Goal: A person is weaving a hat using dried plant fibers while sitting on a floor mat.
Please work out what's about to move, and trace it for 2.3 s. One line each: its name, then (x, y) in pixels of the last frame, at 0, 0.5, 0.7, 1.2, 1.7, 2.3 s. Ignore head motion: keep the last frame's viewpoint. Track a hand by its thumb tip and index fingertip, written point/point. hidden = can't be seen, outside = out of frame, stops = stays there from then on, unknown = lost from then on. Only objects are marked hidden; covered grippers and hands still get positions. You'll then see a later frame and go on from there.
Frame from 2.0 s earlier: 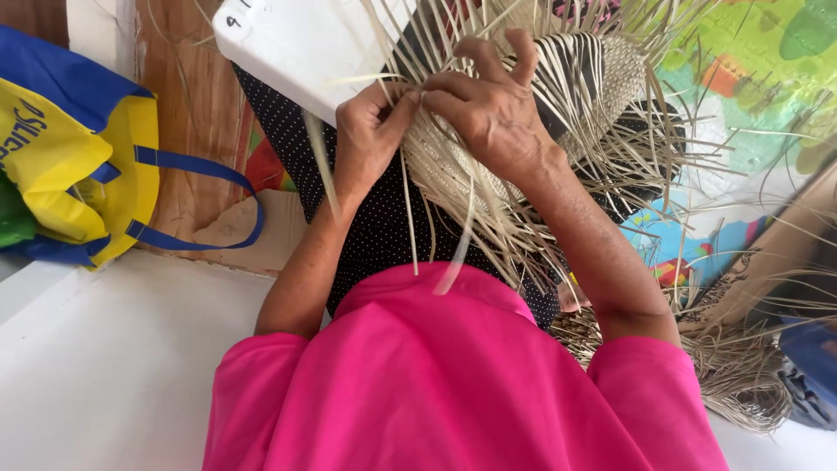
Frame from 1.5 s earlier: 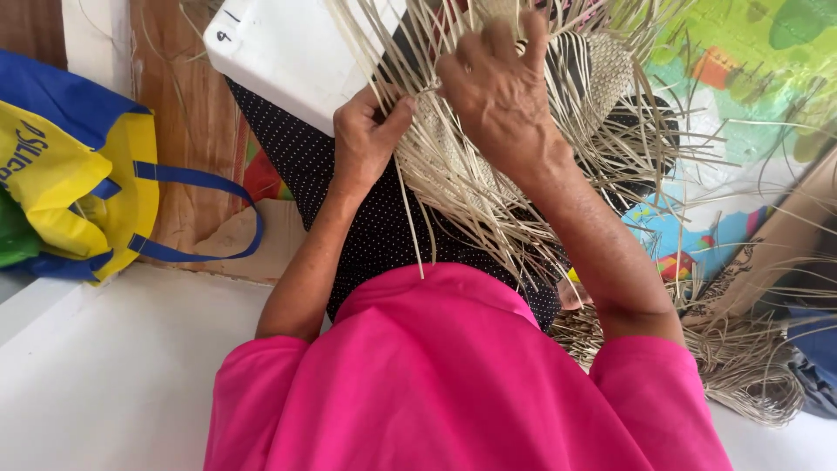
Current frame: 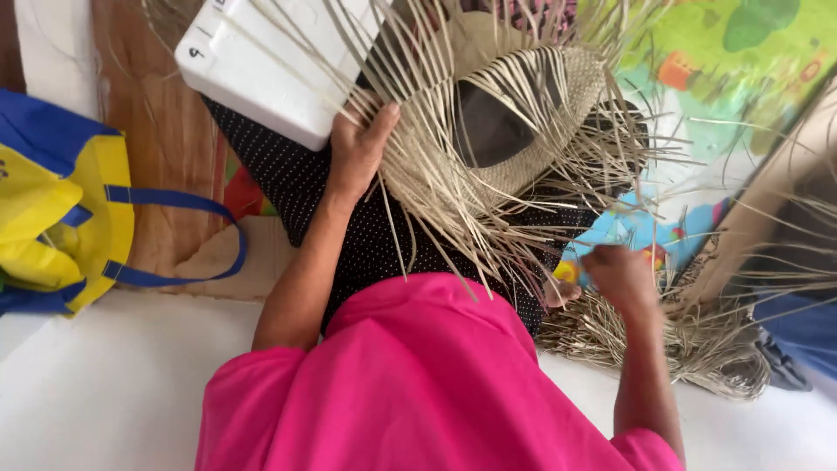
white plastic box: (281, 59) (281, 59) (284, 41) (198, 8) outside outside
left hand: (393, 107)/(398, 109) (242, 123)/(200, 97) (238, 79)/(148, 52) (132, 98)/(72, 80) outside (464, 272)/(483, 253)
right hand: (591, 255)/(587, 270) (646, 170)/(651, 160) (599, 185)/(604, 174) (586, 212)/(586, 201) (594, 208)/(591, 191) (469, 256)/(473, 251)

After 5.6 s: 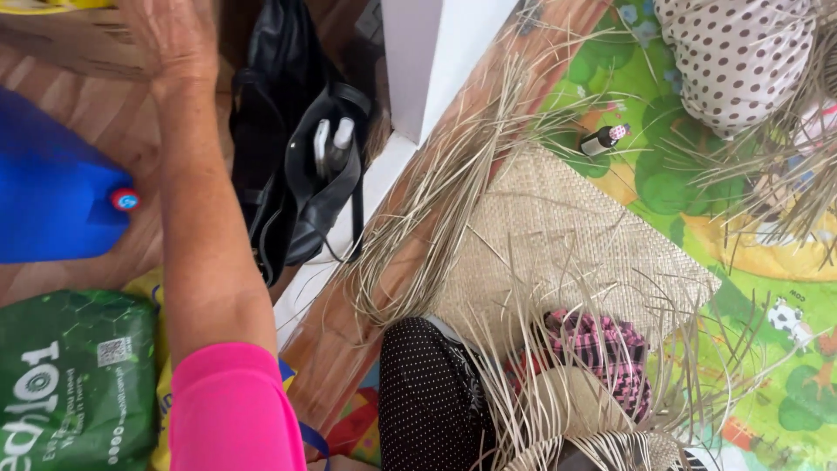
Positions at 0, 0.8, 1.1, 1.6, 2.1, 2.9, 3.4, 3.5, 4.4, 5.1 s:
partly woven straw hat: (588, 445) (588, 445) (588, 445) (568, 465) (569, 457) (558, 459) (564, 470) (565, 470) (576, 470) (570, 467)

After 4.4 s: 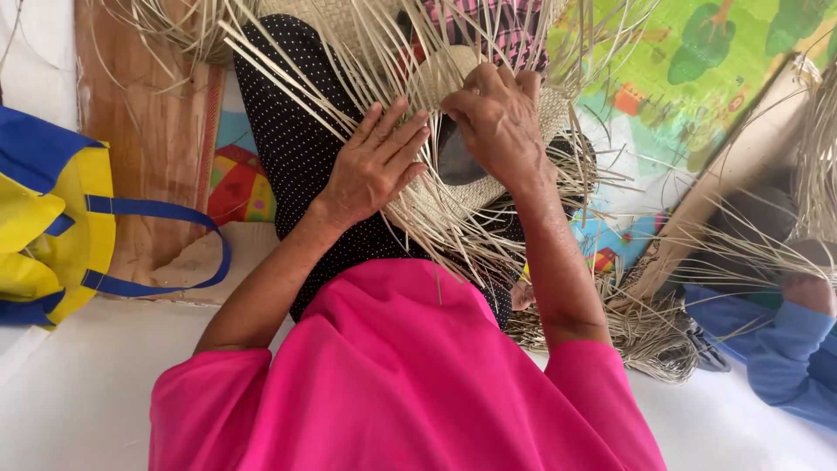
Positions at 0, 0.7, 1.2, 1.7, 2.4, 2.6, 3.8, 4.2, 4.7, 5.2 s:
left hand: (429, 164)/(428, 128) (442, 174)/(442, 121) (450, 192)/(461, 175) (424, 101)/(406, 110) (401, 102)/(398, 106) (398, 124)/(403, 133) (367, 166)/(359, 171) (359, 169)/(354, 159) stops
right hand: (446, 108)/(451, 105) (437, 106)/(446, 106) (273, 228)/(256, 242) (449, 163)/(453, 170) (446, 142)/(434, 143) (449, 139)/(444, 141) (444, 113)/(458, 108) (448, 105)/(461, 99) (427, 146)/(413, 158) (399, 139)/(401, 149)

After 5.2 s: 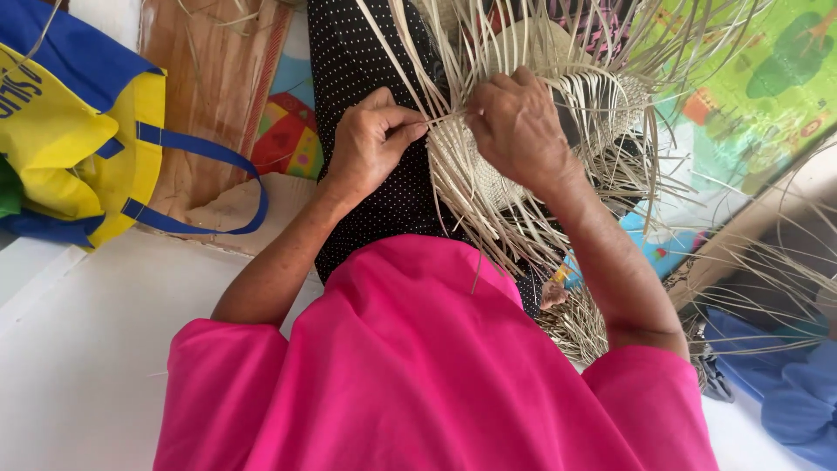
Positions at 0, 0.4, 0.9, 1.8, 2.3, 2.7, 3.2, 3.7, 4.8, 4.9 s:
partly woven straw hat: (534, 141) (532, 135) (538, 135) (543, 149) (548, 126) (544, 147) (547, 137) (538, 137) (543, 133) (546, 133)
left hand: (425, 131)/(422, 118) (427, 135)/(428, 121) (425, 130)/(438, 121) (425, 121)/(431, 128) (446, 128)/(444, 137) (440, 122)/(437, 120) (442, 124)/(442, 115) (447, 115)/(437, 118) (452, 114)/(450, 114) (451, 111)/(453, 110)
right hand: (472, 107)/(471, 118) (475, 104)/(473, 106) (438, 127)/(445, 115) (464, 152)/(427, 118) (444, 98)/(452, 99) (497, 57)/(495, 70) (451, 112)/(445, 113) (438, 112)/(445, 92) (458, 97)/(457, 100) (460, 102)/(452, 105)

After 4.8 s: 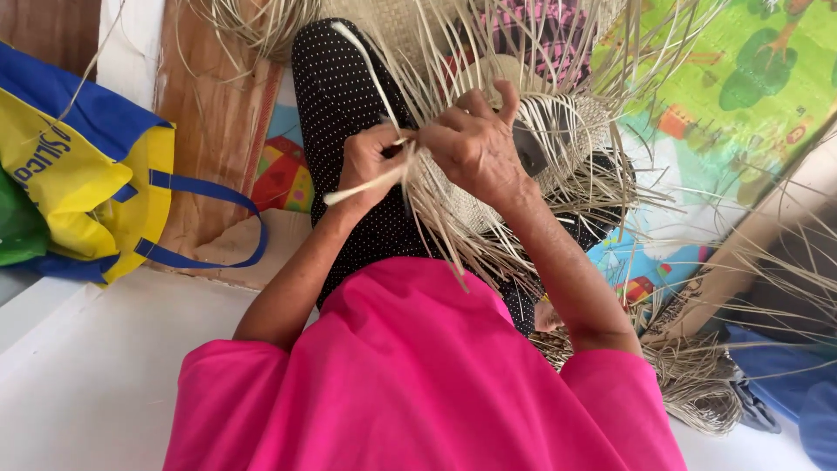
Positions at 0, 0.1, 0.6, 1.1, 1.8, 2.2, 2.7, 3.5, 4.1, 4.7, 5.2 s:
left hand: (420, 147)/(418, 147) (417, 143)/(420, 143) (425, 145)/(418, 147) (424, 141)/(420, 127) (421, 131)/(425, 138) (421, 141)/(424, 140) (425, 134)/(425, 139) (425, 142)/(418, 134) (432, 140)/(427, 139) (430, 130)/(431, 120) (439, 132)/(434, 130)
right hand: (423, 132)/(422, 134) (427, 136)/(417, 138) (431, 125)/(428, 131) (427, 131)/(434, 127) (426, 151)/(429, 151) (446, 107)/(446, 124) (562, 76)/(516, 59) (425, 129)/(425, 121) (428, 105)/(426, 111) (447, 140)/(442, 131) (443, 94)/(446, 105)

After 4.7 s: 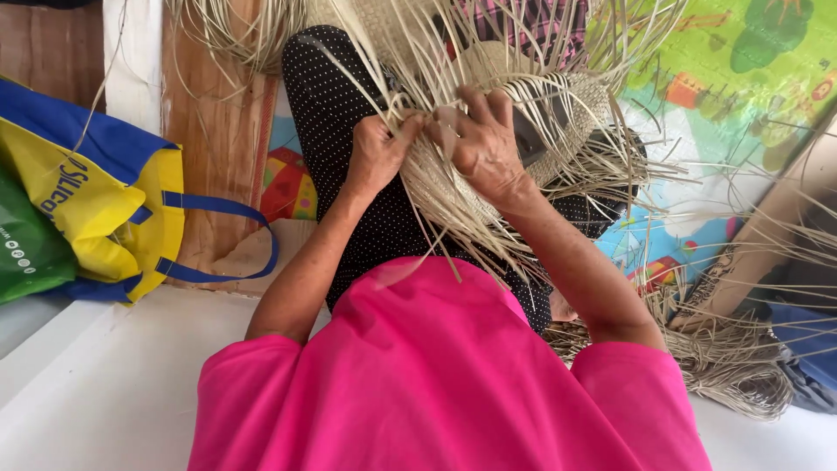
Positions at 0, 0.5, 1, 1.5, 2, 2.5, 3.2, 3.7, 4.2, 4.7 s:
left hand: (419, 124)/(420, 114) (428, 124)/(424, 123) (429, 122)/(423, 121) (428, 117)/(417, 129) (437, 119)/(423, 126) (437, 113)/(435, 107) (441, 107)/(445, 108) (440, 113)/(441, 106) (439, 113)/(440, 106) (440, 103)/(438, 107)
right hand: (437, 131)/(431, 123) (427, 86)/(430, 96) (436, 105)/(448, 123) (437, 95)/(442, 100) (433, 69)/(435, 76) (436, 105)/(446, 100) (447, 126)/(443, 132) (447, 125)/(453, 110) (448, 111)/(459, 110) (438, 71)/(443, 79)

